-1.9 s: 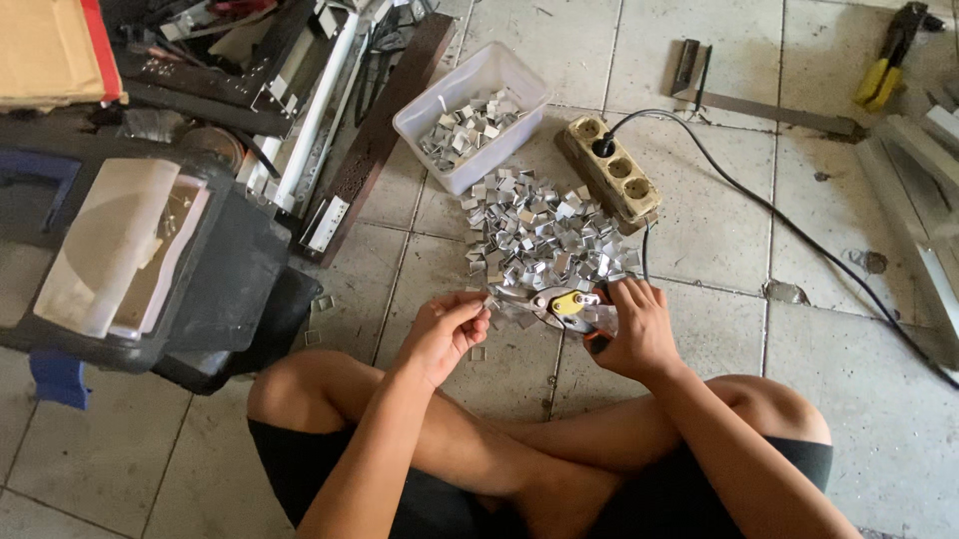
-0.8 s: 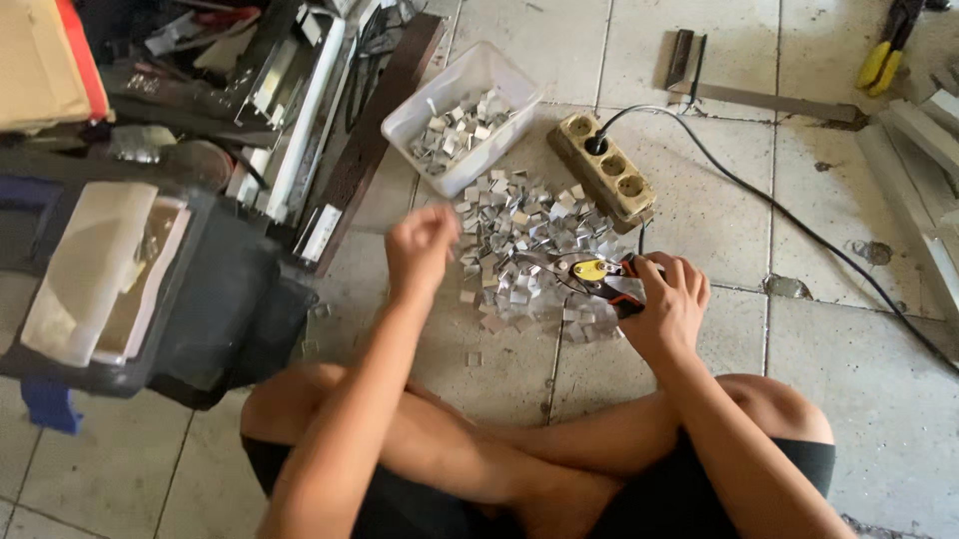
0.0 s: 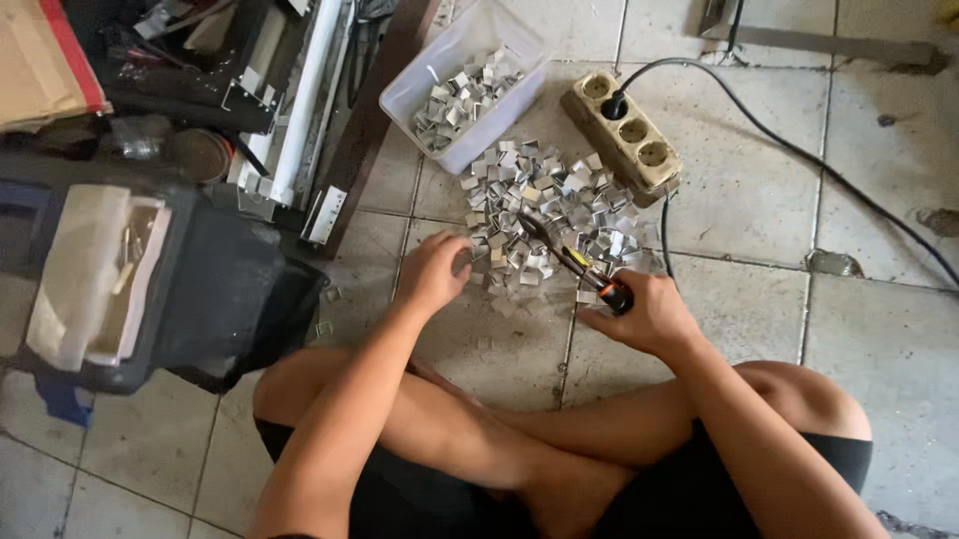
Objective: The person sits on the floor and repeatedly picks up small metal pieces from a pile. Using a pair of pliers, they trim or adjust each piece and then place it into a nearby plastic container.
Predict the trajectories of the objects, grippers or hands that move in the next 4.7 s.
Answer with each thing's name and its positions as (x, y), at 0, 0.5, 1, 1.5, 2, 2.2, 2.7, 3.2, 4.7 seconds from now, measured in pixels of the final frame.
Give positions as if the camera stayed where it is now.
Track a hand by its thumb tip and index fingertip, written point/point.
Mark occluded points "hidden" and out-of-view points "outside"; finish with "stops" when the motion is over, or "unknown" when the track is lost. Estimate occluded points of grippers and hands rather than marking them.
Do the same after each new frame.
yellow and orange cutting pliers: (578, 262) (575, 271) (574, 279) (582, 281) (578, 293) (570, 301) (561, 307) (572, 295) (571, 306)
small aluminium piece: hidden (476, 241) (470, 285) (487, 282) (487, 292) (484, 289) (484, 285) (474, 291) (469, 306)
left hand: (468, 266)/(472, 248) (473, 268)/(463, 267) (473, 296)/(482, 277) (473, 302)/(482, 281) (475, 299)/(491, 284) (471, 296)/(484, 282) (478, 291)/(479, 279) (474, 293)/(470, 270) (468, 307)/(461, 275)
right hand: (585, 316)/(609, 295) (586, 321)/(617, 310) (590, 324)/(613, 308) (598, 323)/(618, 292) (593, 331)/(607, 289) (586, 333)/(597, 289) (570, 347)/(586, 296) (582, 334)/(607, 279) (571, 344)/(598, 298)

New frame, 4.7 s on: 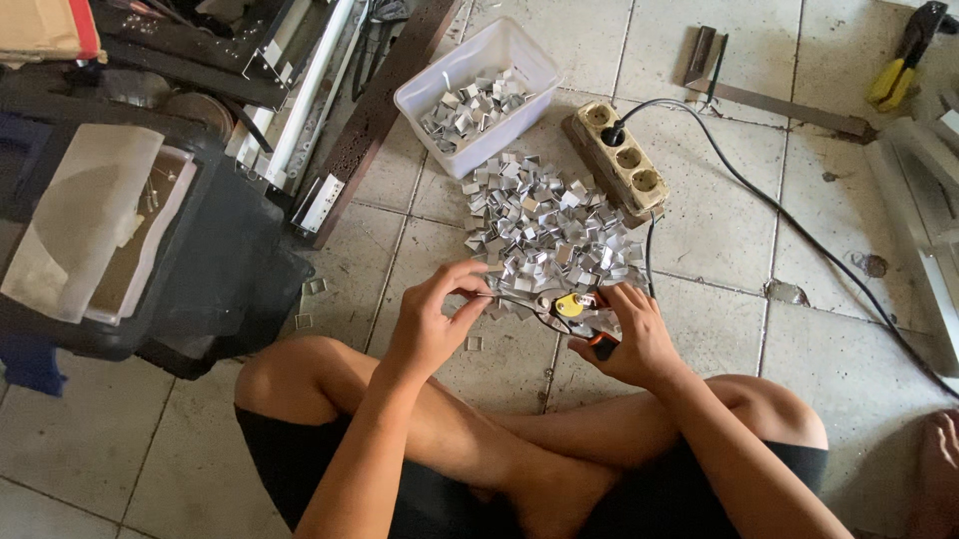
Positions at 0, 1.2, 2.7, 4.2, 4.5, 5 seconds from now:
yellow and orange cutting pliers: (571, 308) (570, 289) (575, 308) (572, 305) (570, 309) (581, 281)
small aluminium piece: hidden (470, 282) (495, 289) (502, 288) (505, 294) (505, 285)
left hand: (487, 297)/(488, 264) (464, 290)/(463, 274) (489, 289)/(483, 285) (492, 291)/(493, 288) (496, 292)/(498, 291) (497, 284)/(499, 279)
right hand: (569, 345)/(597, 302) (585, 330)/(604, 300) (591, 335)/(607, 311) (591, 322)/(609, 309) (584, 333)/(602, 306) (587, 324)/(611, 299)

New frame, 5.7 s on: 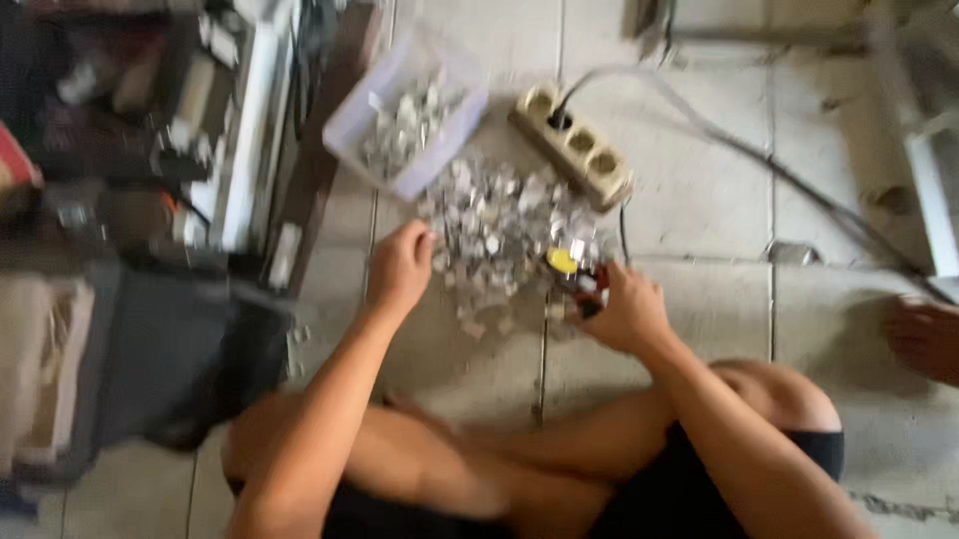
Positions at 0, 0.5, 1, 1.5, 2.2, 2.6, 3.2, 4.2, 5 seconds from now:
yellow and orange cutting pliers: (563, 265) (568, 272) (558, 278) (537, 318) (545, 315) (554, 300) (548, 312) (567, 270) (539, 320)
small aluminium piece: hidden hidden (438, 311) (442, 333) (449, 334) (447, 315) (451, 320) hidden hidden
left hand: (429, 239)/(428, 239) (452, 315)/(450, 305) (433, 328)/(436, 313) (441, 334)/(428, 306) (441, 336)/(424, 304) (444, 319)/(446, 303) (451, 322)/(446, 307) (472, 346)/(464, 321) (438, 337)/(422, 326)
right hand: (570, 316)/(597, 286) (576, 324)/(610, 289) (574, 330)/(593, 277) (545, 364)/(563, 307) (577, 340)/(581, 314) (577, 336)/(583, 306) (561, 342)/(572, 304) (567, 319)/(593, 275) (561, 359)/(566, 309)

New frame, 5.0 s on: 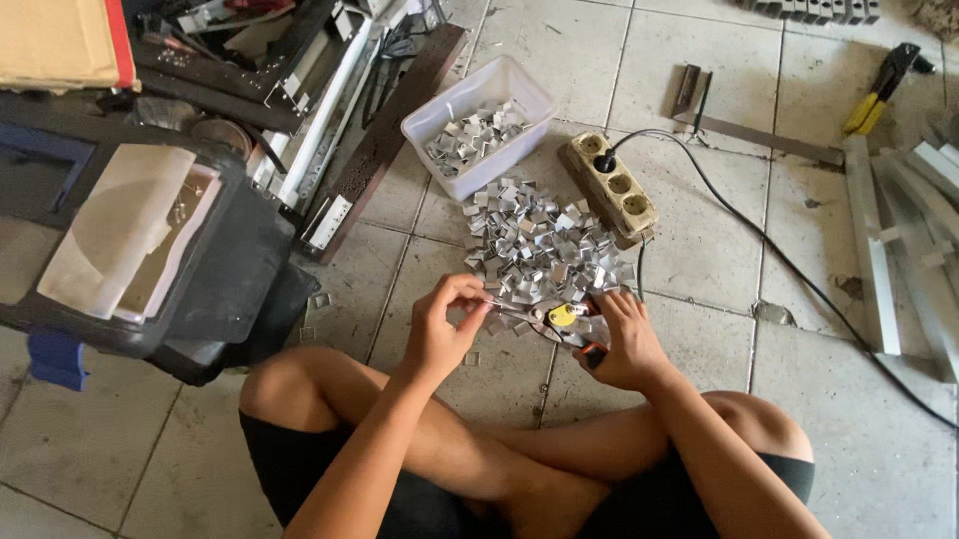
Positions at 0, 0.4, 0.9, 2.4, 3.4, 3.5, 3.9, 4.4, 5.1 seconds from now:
yellow and orange cutting pliers: (562, 319) (566, 326) (567, 325) (584, 286) (583, 291) (580, 291) (560, 324) (561, 324) (561, 333)
small aluminium piece: (493, 301) (496, 310) (499, 309) (465, 110) hidden hidden hidden hidden hidden
small aluminium piece: hidden hidden hidden hidden (496, 283) (496, 288) (487, 304) (482, 296) (493, 315)
left hand: (488, 304)/(480, 288) (487, 309)/(473, 305) (489, 307)/(473, 298) (462, 120)/(460, 107) (484, 299)/(494, 289) (487, 302)/(498, 290) (480, 305)/(479, 299) (469, 291)/(479, 290) (479, 313)/(488, 313)
right hand: (575, 357)/(589, 313) (580, 352)/(590, 325) (561, 352)/(577, 308) (599, 328)/(611, 302) (598, 333)/(614, 307) (598, 335)/(613, 308) (567, 368)/(587, 316) (557, 362)/(586, 313) (564, 360)/(585, 330)

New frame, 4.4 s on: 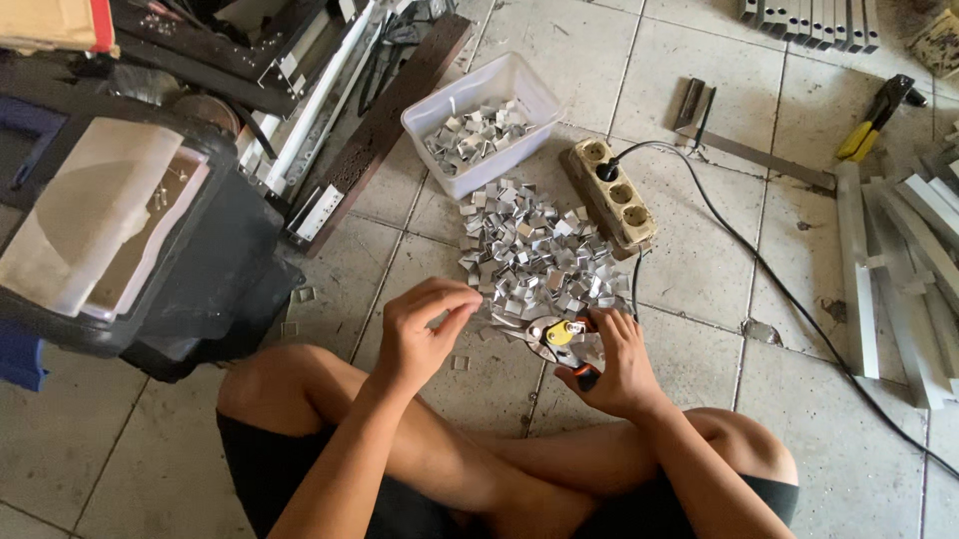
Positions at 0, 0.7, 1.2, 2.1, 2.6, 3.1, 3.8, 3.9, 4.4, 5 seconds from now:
yellow and orange cutting pliers: (559, 335) (557, 343) (560, 339) (583, 297) (586, 288) (562, 308) (558, 320) (561, 320) (557, 329) (561, 329)
small aluminium piece: (485, 305) (496, 326) (501, 322) (491, 227) hidden hidden hidden hidden hidden hidden
left hand: (471, 300)/(483, 300) (481, 323)/(491, 324) (484, 318)/(496, 320) (490, 236)/(494, 233) (465, 239)/(457, 242) (472, 320)/(474, 314) (482, 313)/(487, 309) (478, 310)/(484, 305) (482, 314)/(485, 312) (485, 318)/(491, 317)
right hand: (553, 374)/(584, 325) (558, 371)/(582, 342) (558, 366)/(582, 329) (582, 335)/(606, 312) (598, 332)/(617, 284) (582, 346)/(598, 331) (576, 355)/(587, 309) (578, 355)/(588, 311) (577, 353)/(586, 330) (577, 358)/(589, 323)

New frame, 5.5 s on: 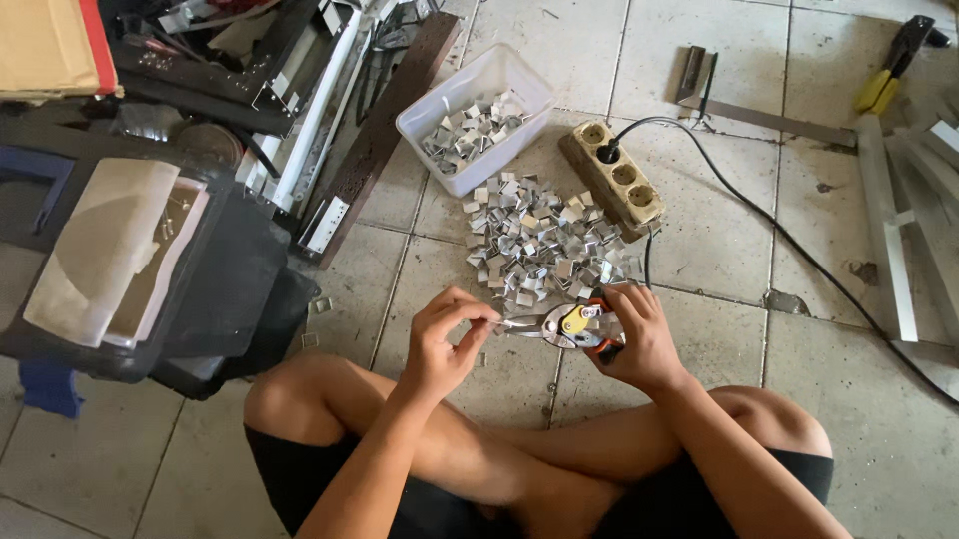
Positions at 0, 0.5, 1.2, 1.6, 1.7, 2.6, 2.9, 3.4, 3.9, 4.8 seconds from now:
yellow and orange cutting pliers: (575, 322) (573, 325) (571, 326) (583, 290) (586, 282) (584, 285) (577, 295) (564, 319) stops
small aluminium piece: (502, 320) (503, 321) (509, 323) (496, 249) (469, 170) hidden hidden hidden hidden hidden
left hand: (492, 318)/(498, 319) (491, 320)/(498, 319) (490, 320)/(501, 318) (488, 251)/(493, 245) (468, 177)/(469, 166) (501, 304)/(500, 301) (486, 305)/(488, 303) (484, 314)/(488, 309) (472, 308)/(476, 296) (485, 310)/(493, 306)
right hand: (584, 338)/(599, 304) (594, 332)/(609, 324) (587, 344)/(600, 313) (604, 327)/(616, 292) (604, 324)/(618, 288) (600, 334)/(621, 293) (595, 339)/(612, 293) (589, 352)/(596, 302) (593, 327)/(606, 321) (585, 356)/(595, 312)

